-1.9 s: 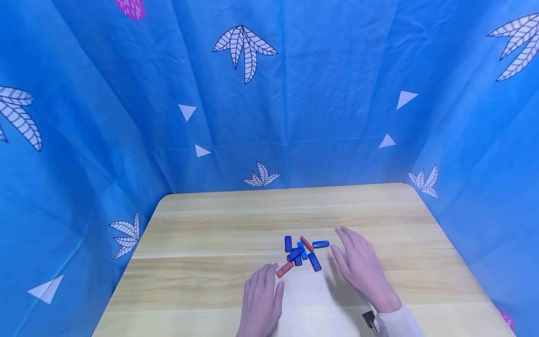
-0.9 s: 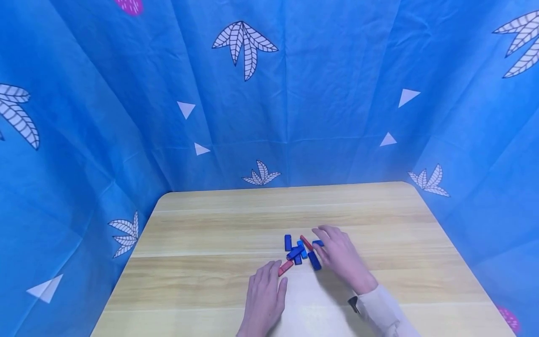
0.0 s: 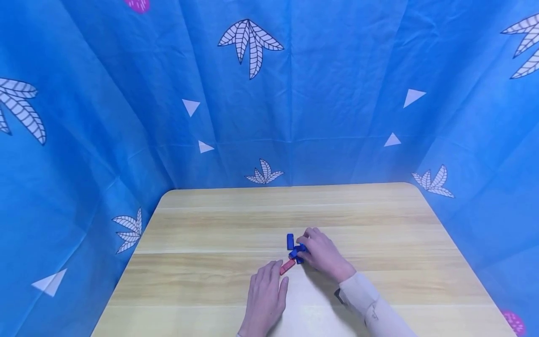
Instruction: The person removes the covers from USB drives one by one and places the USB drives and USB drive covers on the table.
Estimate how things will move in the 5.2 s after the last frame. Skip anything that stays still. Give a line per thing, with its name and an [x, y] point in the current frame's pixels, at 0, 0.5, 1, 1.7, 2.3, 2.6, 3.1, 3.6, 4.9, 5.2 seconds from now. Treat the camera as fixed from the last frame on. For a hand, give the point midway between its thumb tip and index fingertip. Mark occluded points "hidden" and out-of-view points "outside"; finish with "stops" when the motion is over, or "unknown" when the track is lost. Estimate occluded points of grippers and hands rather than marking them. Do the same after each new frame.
dark blue USB drive: [298, 250] [298, 250] [300, 248] [302, 238] [303, 236] [304, 236] [302, 240] [301, 243] [298, 249] [297, 249]
dark blue USB cap: [291, 256] [291, 254] [292, 248] [295, 237] [296, 238] [296, 239] [293, 242] [294, 247] hidden hidden
left hand: [280, 271] [280, 271] [280, 271] [280, 262] [282, 249] [286, 244] [289, 242] [292, 251] [295, 264] [291, 255]
right hand: [294, 249] [295, 251] [298, 251] [302, 242] [300, 239] [301, 239] [298, 241] [294, 247] [294, 259] [292, 259]

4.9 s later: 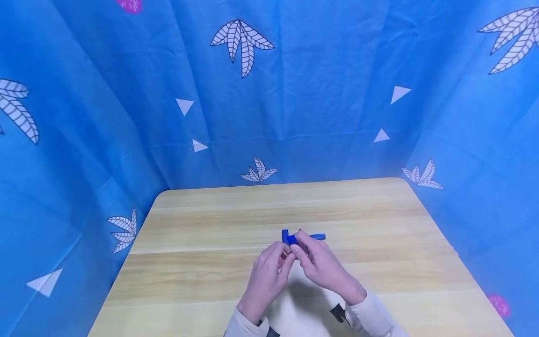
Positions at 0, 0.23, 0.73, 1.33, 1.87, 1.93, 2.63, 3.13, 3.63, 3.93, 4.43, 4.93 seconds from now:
dark blue USB drive: [292, 240] [291, 238] [295, 243] [289, 249] [288, 239] [288, 237] [294, 223] [309, 215] [335, 193] [350, 188] [360, 199] [360, 202]
dark blue USB cap: hidden hidden [287, 242] [240, 222] [259, 231] [260, 232] [265, 230] [272, 229] [270, 231] [270, 231] [269, 233] [269, 236]
left hand: [290, 255] [285, 247] [286, 244] [244, 226] [262, 235] [262, 235] [265, 231] [273, 231] [270, 233] [270, 233] [268, 235] [270, 238]
right hand: [288, 250] [286, 250] [287, 257] [284, 263] [285, 249] [285, 248] [293, 234] [305, 221] [333, 196] [350, 189] [360, 199] [361, 204]

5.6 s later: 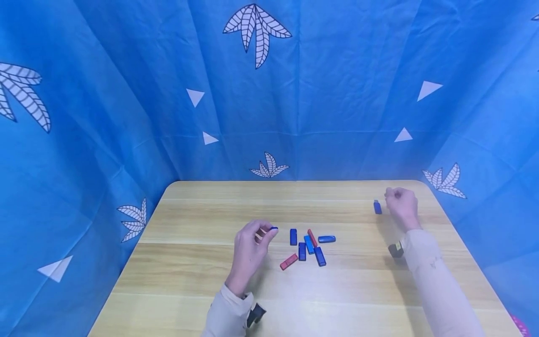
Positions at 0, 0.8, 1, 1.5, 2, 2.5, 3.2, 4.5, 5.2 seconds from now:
dark blue USB cap: [274, 228] [254, 214] [251, 212] [243, 206] [254, 208] [265, 208] stops
left hand: [272, 229] [248, 196] [243, 195] [238, 203] [250, 206] [261, 206] [258, 204] [261, 234] [267, 249]
right hand: [385, 191] [367, 192] [365, 199] [358, 227] [355, 238] [350, 242] [351, 242] [332, 228] [323, 230]

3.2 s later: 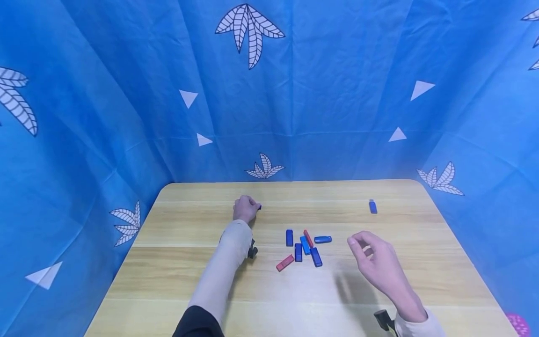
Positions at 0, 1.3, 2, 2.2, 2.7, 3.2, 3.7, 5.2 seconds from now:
light blue USB drive: [324, 240] [324, 240] [324, 240] [320, 240] [323, 241] [323, 241] [321, 234] [300, 237]
light blue USB cap: [317, 240] [317, 240] [317, 240] [316, 240] [316, 241] [316, 239] [315, 232] [295, 229]
left hand: [254, 205] [256, 236] [262, 251] [262, 253] [264, 256] [263, 258] [264, 258] [286, 243]
right hand: [347, 243] [328, 228] [319, 231] [318, 235] [320, 243] [322, 244] [319, 241] [298, 245]

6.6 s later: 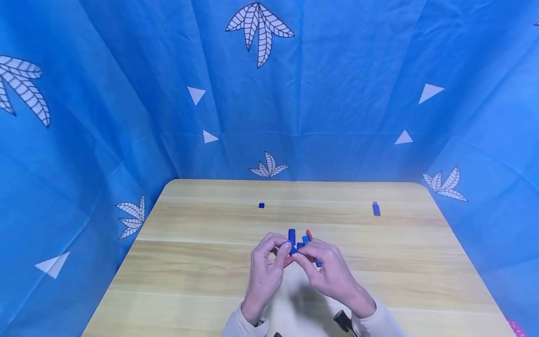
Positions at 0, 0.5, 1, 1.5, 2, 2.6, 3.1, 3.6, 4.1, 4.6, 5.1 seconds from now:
light blue USB drive: [294, 250] [294, 250] [296, 251] [298, 252] [307, 248] [322, 225] [359, 193] [373, 189] [369, 205] stops
light blue USB cap: [289, 247] [289, 247] [291, 248] [292, 249] [266, 223] [274, 228] [279, 231] [275, 233] [270, 237] [268, 240] [265, 240]
left hand: [289, 245] [288, 245] [291, 246] [290, 247] [262, 223] [274, 231] [280, 233] [277, 235] [271, 238] [269, 241] [266, 241]
right hand: [288, 260] [290, 259] [293, 261] [294, 261] [305, 260] [321, 232] [355, 200] [371, 195] [367, 212] [367, 218] [368, 217]

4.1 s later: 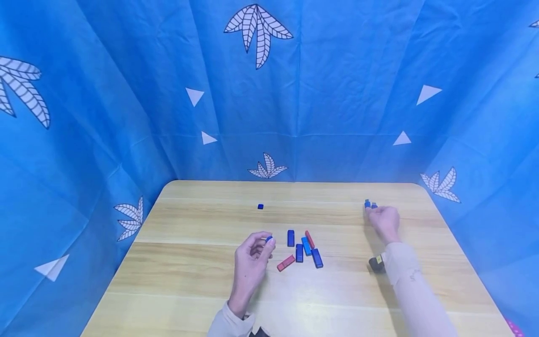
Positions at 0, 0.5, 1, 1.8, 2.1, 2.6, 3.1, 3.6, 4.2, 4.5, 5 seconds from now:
light blue USB cap: [269, 239] [267, 241] [264, 241] [267, 221] [267, 210] [267, 199] [268, 195] [270, 205] stops
left hand: [271, 239] [268, 242] [265, 242] [267, 222] [266, 210] [266, 199] [264, 197] [267, 205] [267, 208] [266, 209] [262, 199]
right hand: [365, 213] [366, 218] [367, 217] [358, 211] [356, 218] [343, 234] [335, 248] [331, 254] [333, 256] [335, 256] [335, 249]

